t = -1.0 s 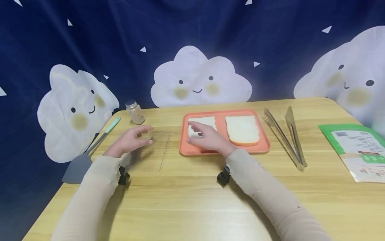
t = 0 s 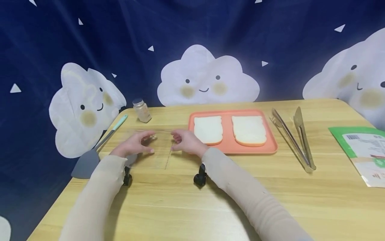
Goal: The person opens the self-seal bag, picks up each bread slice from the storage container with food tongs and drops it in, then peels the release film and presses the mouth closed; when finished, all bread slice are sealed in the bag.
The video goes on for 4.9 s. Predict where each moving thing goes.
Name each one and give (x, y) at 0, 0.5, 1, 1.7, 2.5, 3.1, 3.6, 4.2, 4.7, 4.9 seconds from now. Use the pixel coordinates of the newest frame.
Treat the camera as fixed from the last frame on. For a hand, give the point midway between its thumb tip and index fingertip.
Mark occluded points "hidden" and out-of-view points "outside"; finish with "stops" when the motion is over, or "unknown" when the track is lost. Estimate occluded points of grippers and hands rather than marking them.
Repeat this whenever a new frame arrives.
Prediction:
left hand: (153, 142) (154, 146) (154, 147) (152, 149) (143, 136) (144, 138) stops
right hand: (169, 142) (166, 146) (166, 147) (166, 148) (166, 148) (168, 141) (206, 120) (281, 119) (305, 128) (303, 131)

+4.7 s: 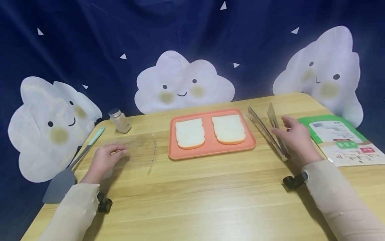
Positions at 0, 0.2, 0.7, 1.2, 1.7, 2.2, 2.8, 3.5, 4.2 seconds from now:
metal food tongs: (271, 132) (272, 132) (271, 132) (272, 130) (253, 132) (234, 139) (222, 143) (222, 145) (228, 135)
white bread slice: (190, 133) (190, 133) (190, 133) (190, 133) (190, 133) (190, 133) (190, 133) (189, 134) (196, 124)
right hand: (277, 122) (276, 125) (271, 131) (273, 130) (255, 133) (235, 141) (222, 146) (221, 147) (228, 137)

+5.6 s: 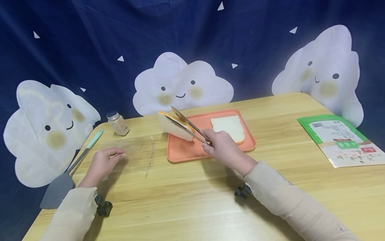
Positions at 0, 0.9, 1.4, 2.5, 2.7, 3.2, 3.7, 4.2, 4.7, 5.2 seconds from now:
metal food tongs: (196, 132) (196, 134) (195, 135) (195, 135) (195, 134) (201, 132) (200, 147) (193, 160) (189, 164) (187, 166)
white bread slice: (177, 126) (176, 126) (176, 126) (176, 125) (177, 124) (180, 122) (173, 137) (164, 153) (159, 160) (157, 163)
right hand: (200, 140) (201, 142) (200, 142) (199, 140) (200, 140) (204, 138) (203, 150) (196, 164) (191, 166) (190, 167)

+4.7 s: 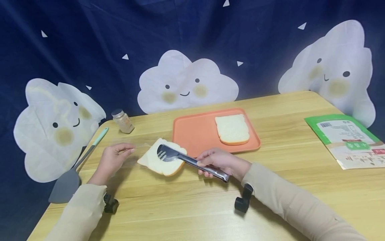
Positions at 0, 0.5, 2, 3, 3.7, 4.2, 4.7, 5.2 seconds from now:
metal food tongs: (192, 163) (191, 165) (180, 160) (176, 158) (172, 157) (170, 157) stops
white bread slice: (162, 158) (161, 161) (152, 159) (151, 155) (149, 152) stops
right hand: (195, 165) (194, 166) (182, 163) (178, 160) (172, 160) (171, 160) stops

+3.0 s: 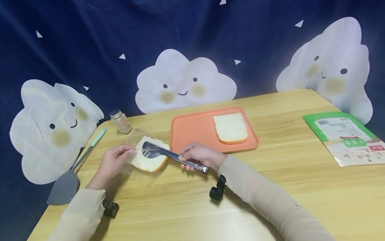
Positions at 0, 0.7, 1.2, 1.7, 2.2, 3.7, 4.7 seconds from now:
metal food tongs: (174, 157) (170, 157) (168, 157) (167, 159) stops
right hand: (177, 160) (170, 160) (170, 160) (169, 163) (168, 162) (166, 160) (165, 162)

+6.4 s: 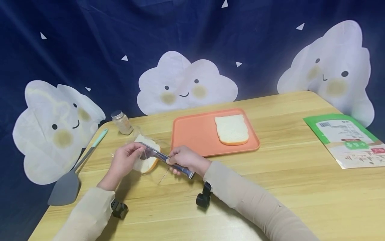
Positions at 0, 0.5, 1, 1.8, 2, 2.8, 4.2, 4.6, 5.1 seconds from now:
metal food tongs: (167, 160) (165, 161) (167, 160) (176, 157) (182, 156) (216, 134) (271, 131) (267, 134) (267, 135)
left hand: (142, 149) (141, 151) (138, 147) (123, 144) (124, 144) (129, 143) (135, 145) stops
right hand: (165, 163) (164, 164) (167, 164) (179, 161) (185, 159) (219, 137) (270, 135) (267, 137) (267, 136)

